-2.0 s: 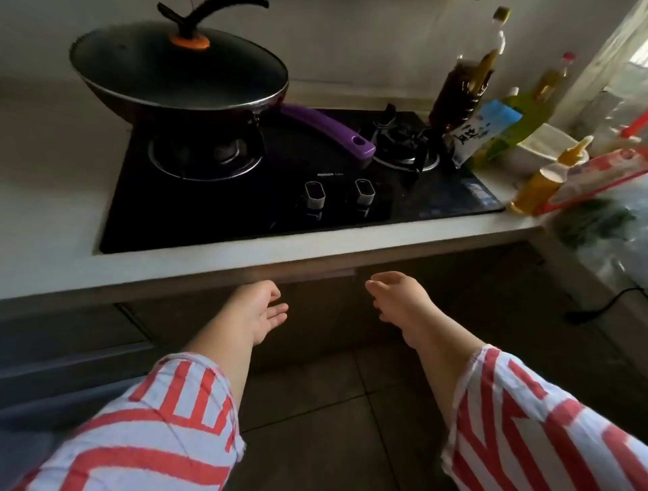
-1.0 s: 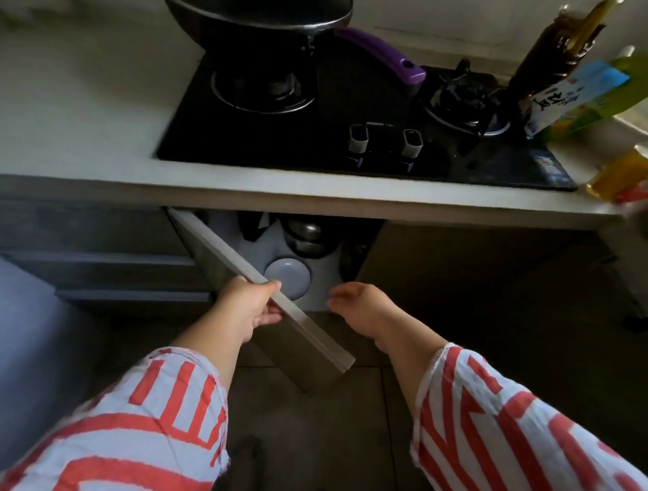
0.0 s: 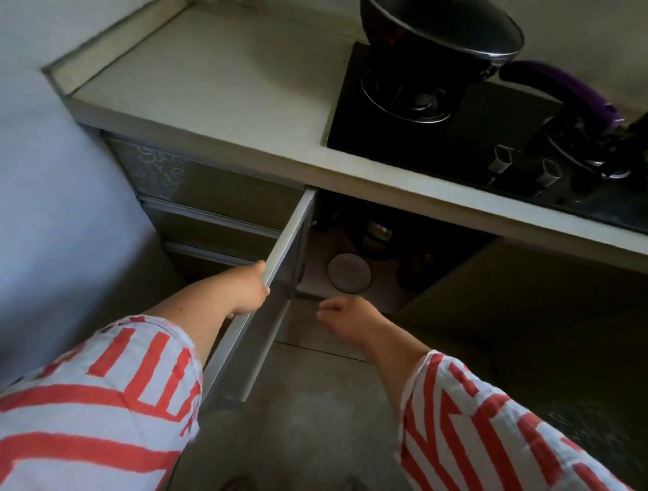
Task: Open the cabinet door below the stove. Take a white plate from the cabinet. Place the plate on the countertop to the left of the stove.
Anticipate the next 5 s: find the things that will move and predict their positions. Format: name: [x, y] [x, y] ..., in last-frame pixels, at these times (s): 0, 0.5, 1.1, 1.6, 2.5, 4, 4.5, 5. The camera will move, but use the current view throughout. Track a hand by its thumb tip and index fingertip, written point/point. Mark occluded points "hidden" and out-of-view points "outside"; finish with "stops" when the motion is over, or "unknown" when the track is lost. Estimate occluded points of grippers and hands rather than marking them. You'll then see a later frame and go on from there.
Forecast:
cabinet door with silver handle: [259, 309] [255, 273] stops
white plate with dark rim: [349, 273] [349, 273] [349, 273] [349, 273] [350, 275] [363, 272] [332, 205] [292, 107]
left hand: [266, 283]/[259, 255] [341, 266]/[341, 259] [351, 281]/[350, 280] [330, 296]/[334, 296] [314, 292]/[318, 293] [317, 278]/[314, 273] [276, 221]/[284, 214] [240, 107]/[252, 98]
right hand: [317, 310]/[313, 308] [381, 290]/[373, 292] [389, 299]/[386, 298] [364, 303]/[360, 304] [357, 289]/[354, 294] [408, 286]/[396, 282] [385, 209]/[372, 212] [343, 123]/[334, 125]

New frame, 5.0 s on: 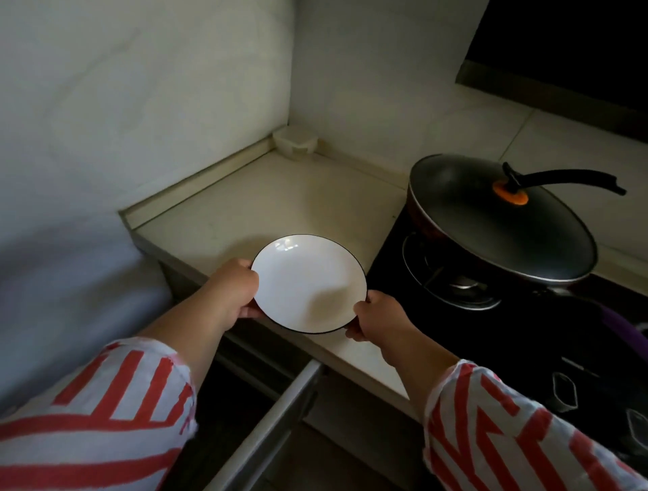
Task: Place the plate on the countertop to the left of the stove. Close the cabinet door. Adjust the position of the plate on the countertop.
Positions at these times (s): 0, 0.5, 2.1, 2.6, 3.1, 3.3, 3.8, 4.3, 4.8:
cabinet door with silver handle: [271, 437] [271, 437] [244, 457] [319, 453] [380, 450] [379, 447] [374, 430] [362, 414] [362, 414]
white plate with dark rim: [309, 283] [304, 241] [302, 236] stops
left hand: [256, 280]/[274, 268] [260, 235]/[272, 223] outside/[225, 486] unknown
right hand: [361, 306]/[352, 304] [341, 262]/[336, 264] outside outside outside outside/[514, 490] outside [427, 378]/[420, 354] [343, 255]/[347, 250]

